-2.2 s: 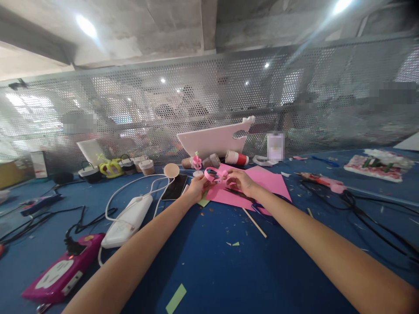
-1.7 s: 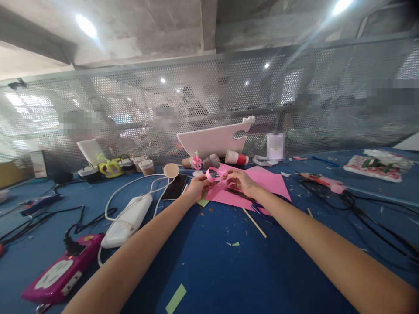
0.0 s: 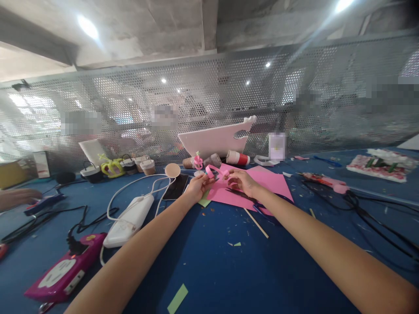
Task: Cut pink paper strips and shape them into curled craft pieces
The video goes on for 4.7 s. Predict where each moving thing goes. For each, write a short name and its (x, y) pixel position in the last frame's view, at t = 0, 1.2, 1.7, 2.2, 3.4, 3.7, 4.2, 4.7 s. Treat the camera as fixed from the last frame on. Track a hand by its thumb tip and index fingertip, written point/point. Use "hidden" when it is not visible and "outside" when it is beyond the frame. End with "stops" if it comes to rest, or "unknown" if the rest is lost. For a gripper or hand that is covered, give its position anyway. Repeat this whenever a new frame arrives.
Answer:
left hand: (208, 176)/(210, 175) (209, 178)/(209, 176) (209, 178)/(209, 174) (208, 178)/(208, 173) (218, 176)/(214, 156) (218, 174)/(215, 161) (212, 166)/(210, 157) (215, 162)/(214, 158)
right hand: (228, 177)/(227, 176) (228, 177)/(226, 177) (229, 177)/(226, 176) (229, 177)/(226, 176) (217, 172)/(219, 173) (217, 173)/(220, 173) (222, 162)/(224, 171) (224, 165)/(223, 168)

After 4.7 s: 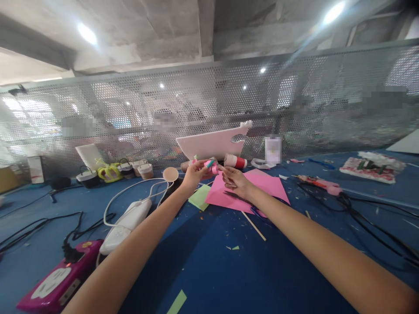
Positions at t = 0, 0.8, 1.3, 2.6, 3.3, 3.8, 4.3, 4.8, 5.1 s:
left hand: (213, 166)/(212, 162) (206, 162)/(205, 162) (207, 162)/(207, 169) (206, 163)/(204, 173) (215, 164)/(214, 163) (209, 171)/(208, 161) (210, 173)/(211, 166) (213, 176)/(213, 161) (210, 171)/(210, 164)
right hand: (222, 169)/(221, 172) (212, 179)/(214, 176) (209, 181)/(212, 180) (214, 175)/(215, 171) (213, 174)/(215, 174) (217, 176)/(213, 169) (214, 169)/(219, 169) (219, 164)/(223, 167) (218, 165)/(223, 169)

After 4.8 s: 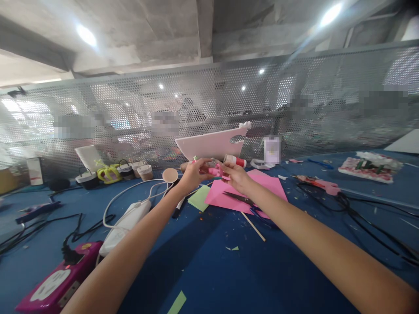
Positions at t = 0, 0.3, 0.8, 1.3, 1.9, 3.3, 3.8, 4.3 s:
left hand: (213, 177)/(212, 162) (209, 172)/(210, 165) (211, 175)/(212, 163) (214, 179)/(215, 166) (220, 179)/(218, 176) (216, 179)/(218, 170) (225, 172)/(223, 167) (223, 170)/(220, 165)

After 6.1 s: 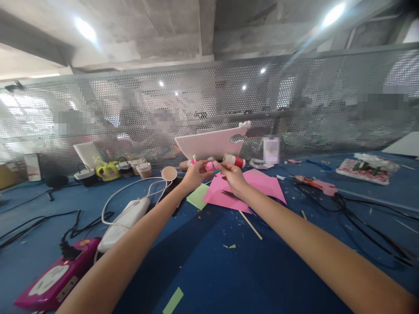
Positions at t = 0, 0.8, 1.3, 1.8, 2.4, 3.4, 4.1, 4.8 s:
left hand: (217, 174)/(212, 163) (214, 171)/(217, 162) (215, 176)/(219, 167) (210, 170)/(215, 166) (206, 168)/(206, 163) (205, 163)/(206, 155) (207, 164)/(206, 160) (202, 160)/(202, 155)
right hand: (216, 164)/(216, 165) (222, 165)/(221, 160) (219, 168)/(217, 165) (220, 169)/(219, 164) (224, 169)/(221, 163) (219, 179)/(216, 177) (220, 164)/(220, 159) (222, 157)/(221, 158)

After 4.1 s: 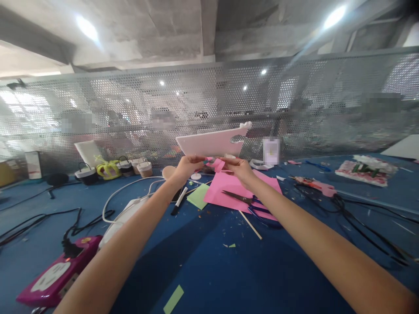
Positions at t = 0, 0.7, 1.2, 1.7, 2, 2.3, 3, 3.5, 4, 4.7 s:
curled pink paper strip: (217, 164) (212, 159) (211, 157) (206, 153) (211, 152) (210, 155) (208, 161) (220, 160) (223, 159) (213, 162)
left hand: (208, 164)/(207, 160) (203, 160)/(202, 155) (201, 160)/(200, 153) (187, 156)/(186, 150) (187, 156)/(187, 150) (194, 159)/(194, 153) (204, 169)/(202, 166) (206, 174)/(213, 165) (201, 176)/(216, 165) (203, 168)/(205, 162)
right hand: (221, 164)/(220, 159) (223, 157)/(221, 158) (220, 160)/(218, 159) (227, 157)/(226, 154) (233, 153)/(234, 150) (225, 160)/(224, 156) (218, 166)/(215, 162) (226, 156)/(227, 152) (230, 153)/(229, 150) (218, 167)/(216, 164)

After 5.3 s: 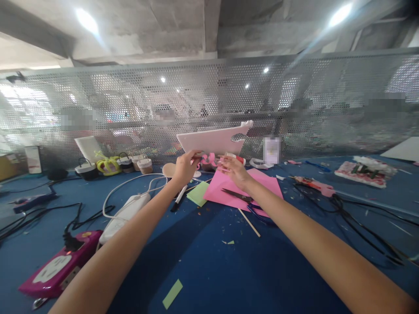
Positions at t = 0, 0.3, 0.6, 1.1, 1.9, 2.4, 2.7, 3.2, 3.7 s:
curled pink paper strip: (209, 160) (215, 168) (216, 173) (216, 173) (212, 172) (200, 177) (196, 182) (205, 181) (212, 179)
left hand: (199, 160)/(204, 153) (205, 163)/(210, 160) (211, 168)/(217, 165) (209, 165)/(213, 166) (207, 172)/(206, 173) (196, 172)/(199, 169) (195, 173)/(196, 170) (206, 170)/(207, 175) (210, 173)/(213, 169)
right hand: (222, 162)/(222, 158) (222, 158)/(216, 159) (218, 157)/(214, 166) (219, 163)/(214, 169) (218, 165)/(214, 171) (221, 168)/(216, 171) (202, 189)/(203, 179) (200, 187)/(207, 182) (207, 182)/(212, 176)

